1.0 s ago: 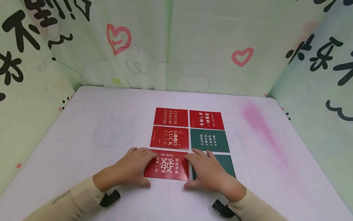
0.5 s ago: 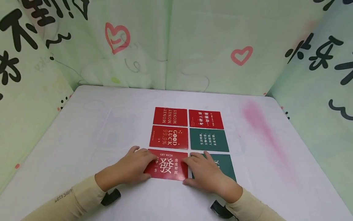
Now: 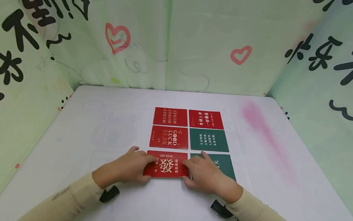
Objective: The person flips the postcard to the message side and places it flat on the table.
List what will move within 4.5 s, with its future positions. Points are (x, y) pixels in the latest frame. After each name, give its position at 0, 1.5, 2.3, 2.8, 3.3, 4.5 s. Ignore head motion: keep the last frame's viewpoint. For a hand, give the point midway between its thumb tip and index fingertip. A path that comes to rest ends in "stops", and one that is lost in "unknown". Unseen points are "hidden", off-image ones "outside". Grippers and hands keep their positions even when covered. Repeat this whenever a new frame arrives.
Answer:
left hand: (159, 169) (158, 160) (159, 159) (159, 159) (163, 138) (163, 135)
right hand: (187, 170) (189, 160) (189, 159) (188, 159) (189, 140) (188, 139)

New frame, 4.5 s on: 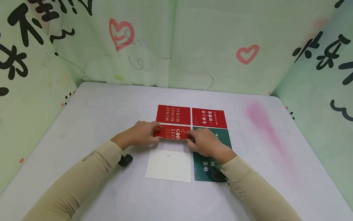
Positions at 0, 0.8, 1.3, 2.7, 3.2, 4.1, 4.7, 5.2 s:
left hand: (166, 134) (163, 120) (163, 125) (162, 133) (164, 127) (167, 117) (164, 111) (162, 102)
right hand: (191, 138) (196, 123) (194, 128) (191, 136) (191, 132) (189, 121) (190, 115) (194, 104)

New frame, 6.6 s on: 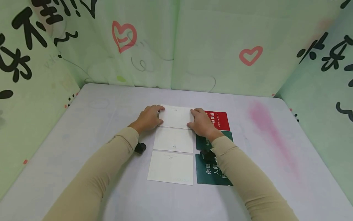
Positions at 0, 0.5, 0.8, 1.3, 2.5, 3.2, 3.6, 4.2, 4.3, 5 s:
green large-text postcard with white back: (213, 170) (213, 170) (213, 170) (213, 170) (213, 170) (213, 170) (218, 171) (218, 171) (218, 171) (220, 166)
left hand: (168, 115) (168, 115) (168, 115) (168, 115) (174, 118) (204, 165) (210, 176) (208, 173) (208, 173) (210, 162)
right hand: (194, 118) (193, 118) (193, 118) (193, 118) (198, 122) (222, 158) (225, 172) (225, 172) (224, 172) (231, 170)

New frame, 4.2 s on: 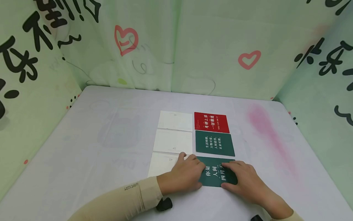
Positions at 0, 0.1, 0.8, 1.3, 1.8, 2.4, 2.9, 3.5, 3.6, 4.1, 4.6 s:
green large-text postcard with white back: (217, 172) (217, 172) (220, 167) (226, 161) (223, 164) (219, 169) (217, 170) (217, 170) stops
left hand: (207, 174) (208, 174) (210, 163) (212, 148) (209, 152) (206, 159) (204, 159) (206, 163) stops
right hand: (224, 173) (224, 174) (231, 172) (245, 154) (242, 157) (234, 163) (232, 163) (232, 163) (231, 164) (231, 166) (230, 168)

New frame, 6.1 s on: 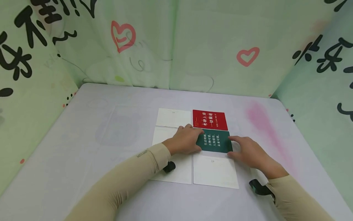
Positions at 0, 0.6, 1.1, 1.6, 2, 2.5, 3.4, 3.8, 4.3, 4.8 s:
left hand: (207, 141) (206, 141) (205, 126) (205, 129) (204, 135) (203, 137) (203, 139) (205, 137) (208, 123) (205, 122)
right hand: (231, 146) (230, 144) (239, 134) (239, 136) (233, 140) (232, 141) (232, 142) (232, 140) (229, 124) (225, 124)

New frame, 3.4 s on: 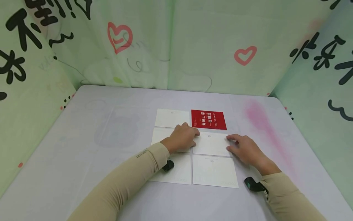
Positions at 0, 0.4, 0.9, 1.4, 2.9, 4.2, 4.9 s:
left hand: (202, 139) (204, 136) (206, 123) (203, 121) (204, 113) (202, 115) (199, 118)
right hand: (231, 142) (231, 139) (228, 123) (224, 123) (232, 117) (230, 118) (227, 119)

